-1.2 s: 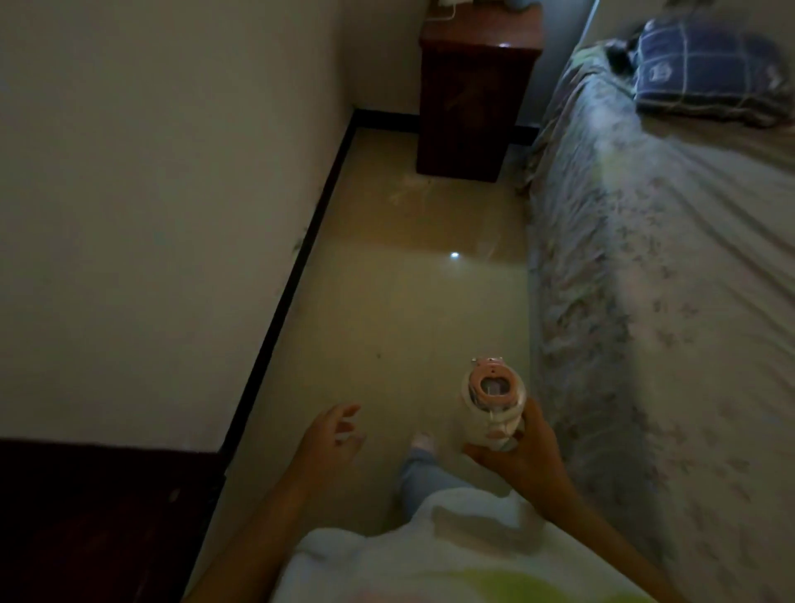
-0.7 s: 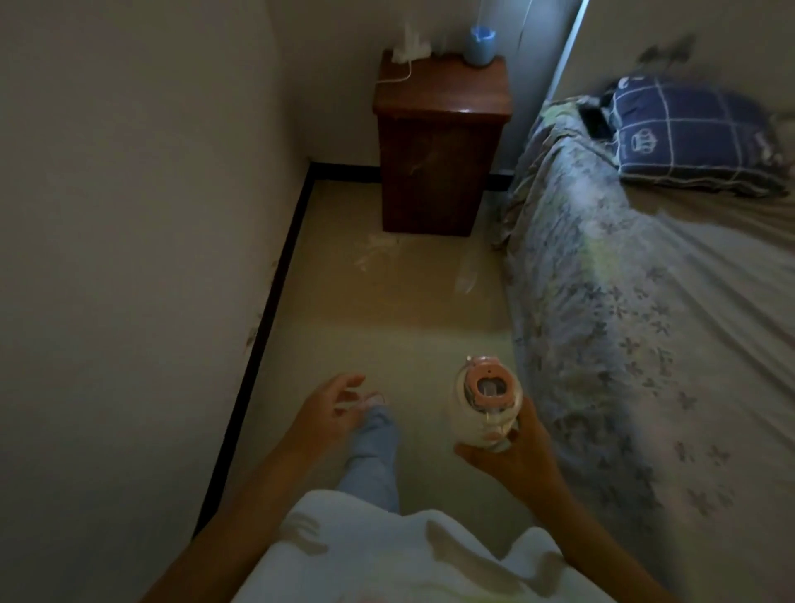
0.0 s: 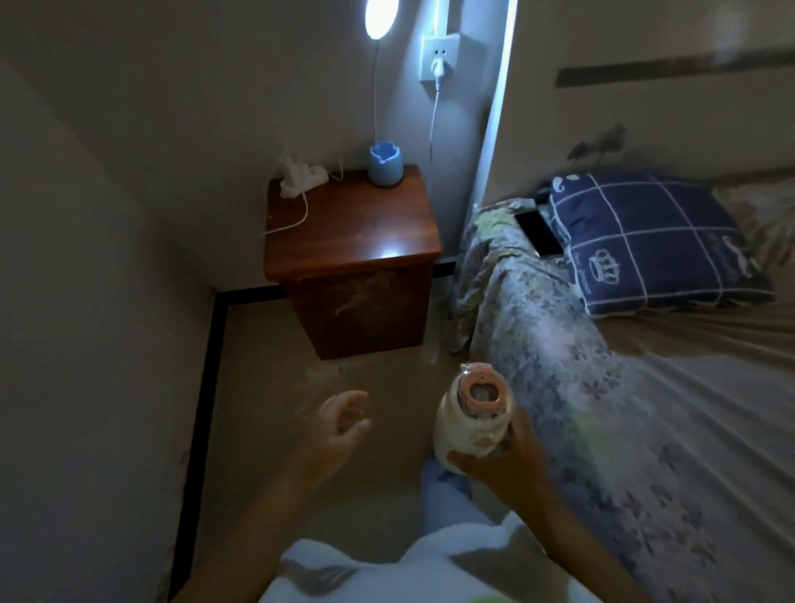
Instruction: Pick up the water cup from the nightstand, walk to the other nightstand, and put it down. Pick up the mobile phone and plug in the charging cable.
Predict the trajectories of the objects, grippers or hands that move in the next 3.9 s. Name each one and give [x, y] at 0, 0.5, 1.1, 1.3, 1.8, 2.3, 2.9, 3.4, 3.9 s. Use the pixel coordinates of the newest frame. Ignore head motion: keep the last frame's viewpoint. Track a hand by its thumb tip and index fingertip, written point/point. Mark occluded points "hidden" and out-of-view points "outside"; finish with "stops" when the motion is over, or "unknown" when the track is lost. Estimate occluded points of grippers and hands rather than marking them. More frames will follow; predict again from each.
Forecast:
white water bottle with pink lid: [473, 418] [472, 219] [348, 157] [339, 162] [338, 169] stops
black mobile phone: [538, 233] [538, 233] [538, 233] [538, 233] [538, 233] [538, 233] [534, 228] [489, 227] [372, 221]
left hand: [365, 418]/[367, 392] [371, 270]/[367, 256] [316, 202]/[311, 198] [313, 207]/[307, 206] [332, 218]/[325, 229] [417, 219]/[411, 223] [442, 220]/[425, 216] [442, 212]/[427, 209] [320, 239]/[315, 240]
right hand: [450, 456]/[478, 409] [460, 255]/[473, 218] [344, 185]/[351, 159] [337, 189]/[344, 165] [338, 193]/[348, 175] [482, 222]/[490, 217] [518, 242]/[545, 226] [481, 247]/[499, 222] [359, 234]/[382, 213]

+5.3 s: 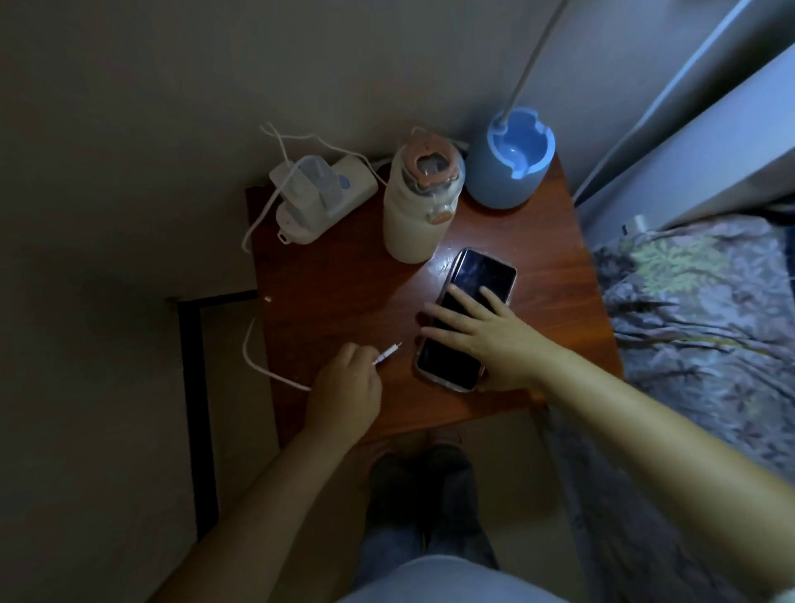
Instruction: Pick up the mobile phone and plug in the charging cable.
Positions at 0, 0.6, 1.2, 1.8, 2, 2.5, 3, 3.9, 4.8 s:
black mobile phone: [466, 320] [469, 351] [475, 363] [478, 365] [474, 367] [474, 359] [488, 327] [506, 310] [541, 298]
white charging cable: [265, 370] [266, 414] [266, 430] [277, 428] [280, 428] [298, 425] [284, 426] stops
left hand: [375, 357]/[376, 356] [390, 399]/[388, 402] [385, 390]/[389, 394] [394, 387]/[401, 389] [397, 389]/[402, 394] [420, 411]/[417, 428] [368, 404]/[347, 399] [411, 367]/[383, 322] [418, 359]/[385, 313]
right hand: [471, 375]/[420, 317] [450, 418]/[430, 336] [448, 421]/[432, 339] [449, 423]/[426, 337] [449, 429]/[422, 343] [473, 419]/[425, 360] [484, 377]/[486, 322] [478, 365]/[520, 292] [512, 349]/[555, 283]

